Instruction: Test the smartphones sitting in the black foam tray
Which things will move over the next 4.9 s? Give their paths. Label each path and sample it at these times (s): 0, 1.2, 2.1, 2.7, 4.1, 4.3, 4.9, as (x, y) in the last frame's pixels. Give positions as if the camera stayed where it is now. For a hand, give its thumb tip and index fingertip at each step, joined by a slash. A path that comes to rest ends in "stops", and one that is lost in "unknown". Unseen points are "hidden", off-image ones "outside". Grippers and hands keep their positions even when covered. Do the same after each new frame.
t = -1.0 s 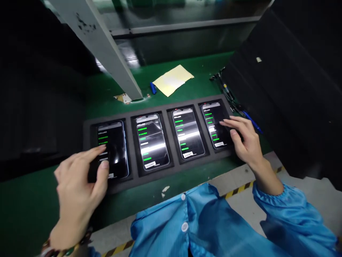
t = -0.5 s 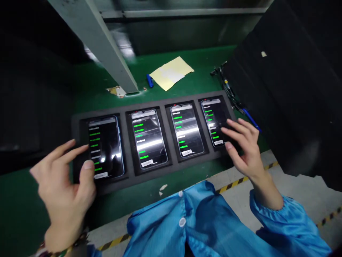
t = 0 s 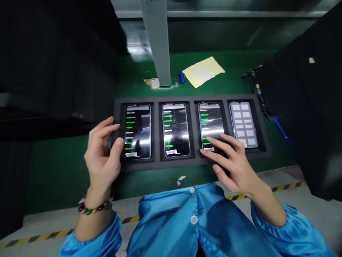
left hand: (124, 139)/(119, 126) (131, 138)/(131, 118) (136, 139)/(137, 123) (137, 178)/(138, 161) (148, 181)/(161, 165) (146, 173)/(160, 157) (144, 146)/(156, 131)
right hand: (216, 164)/(203, 152) (173, 123)/(162, 111) (174, 126)/(162, 115) (187, 166)/(173, 157) (212, 164)/(196, 151) (208, 158)/(193, 145) (199, 132)/(186, 119)

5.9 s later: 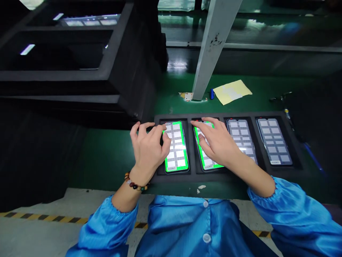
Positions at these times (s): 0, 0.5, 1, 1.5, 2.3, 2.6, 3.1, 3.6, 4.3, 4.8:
left hand: (165, 134)/(169, 130) (164, 134)/(167, 129) (172, 139)/(175, 130) (173, 163)/(176, 154) (169, 184)/(175, 171) (165, 182)/(169, 168) (177, 178)/(184, 164) (173, 167)/(182, 157) (165, 162)/(172, 151) (169, 158)/(176, 147)
right hand: (201, 135)/(192, 123) (213, 130)/(204, 119) (211, 136)/(203, 125) (222, 166)/(210, 150) (228, 179)/(212, 162) (221, 173)/(205, 157) (229, 169)/(214, 154) (228, 161)/(212, 146) (217, 155)/(203, 142) (219, 149)/(207, 137)

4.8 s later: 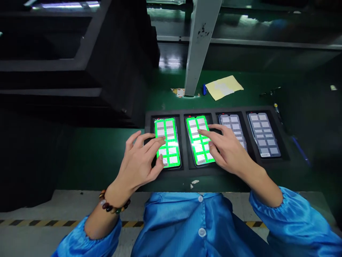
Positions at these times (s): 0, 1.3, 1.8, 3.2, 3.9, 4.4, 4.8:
left hand: (161, 155)/(168, 144) (153, 148)/(159, 138) (169, 142)/(177, 131) (154, 127)/(156, 113) (153, 126)/(155, 115) (153, 128)/(151, 112) (152, 130)/(147, 109)
right hand: (210, 144)/(198, 132) (215, 136)/(204, 129) (202, 136)/(191, 127) (257, 125)/(246, 115) (235, 164)/(227, 147) (247, 176)/(240, 157) (256, 166)/(249, 149)

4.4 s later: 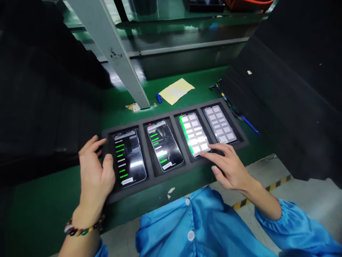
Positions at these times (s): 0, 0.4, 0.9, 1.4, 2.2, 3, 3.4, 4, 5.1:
left hand: (111, 155)/(105, 139) (112, 156)/(100, 138) (113, 157)/(102, 139) (110, 156)/(104, 140) (113, 157)/(105, 140) (110, 137)/(143, 134) unknown
right hand: (213, 167)/(201, 153) (218, 155)/(208, 142) (201, 125)/(193, 114) (187, 125)/(178, 116) (214, 166)/(201, 150) (213, 153)/(201, 142) (215, 153)/(205, 142) (199, 150)/(188, 140) (199, 137)/(188, 125)

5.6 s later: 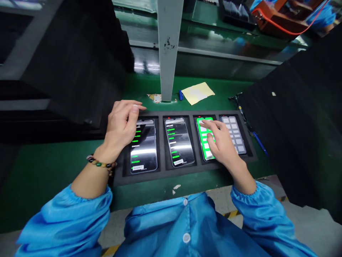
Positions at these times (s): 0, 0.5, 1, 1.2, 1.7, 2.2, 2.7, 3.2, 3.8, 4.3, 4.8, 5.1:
left hand: (137, 106)/(147, 112) (133, 103)/(141, 106) (136, 105)/(142, 107) (136, 105)/(143, 108) (137, 105)/(142, 109) (137, 106)/(142, 108) (138, 106)/(142, 108) (138, 107)/(142, 108) stops
right hand: (209, 135)/(201, 121) (245, 126)/(240, 114) (228, 128)/(222, 117) (229, 131)/(221, 120) (237, 167)/(230, 151) (251, 164)/(246, 151) (241, 170)/(234, 155) (253, 163)/(246, 150) (241, 127)/(236, 116) (230, 127)/(223, 116) (246, 156)/(237, 144) (247, 164)/(237, 152)

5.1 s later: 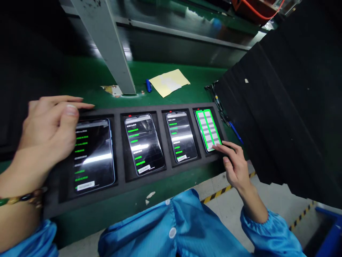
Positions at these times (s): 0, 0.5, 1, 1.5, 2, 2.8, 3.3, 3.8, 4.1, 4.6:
left hand: (75, 106)/(95, 108) (76, 108)/(93, 108) (75, 108)/(92, 107) (75, 108)/(92, 107) (77, 108)/(93, 108) (65, 105)/(88, 106) (53, 108)/(84, 109) (53, 104)/(85, 111) (57, 106)/(84, 111) (55, 106)/(84, 111)
right hand: (223, 158)/(213, 146) (226, 148)/(219, 136) (224, 143)/(218, 130) (221, 139)/(213, 127) (217, 135)/(210, 123) (223, 123)/(217, 113) (222, 123)/(218, 115) (225, 138)/(216, 131) (217, 163)/(208, 154) (222, 143)/(215, 132)

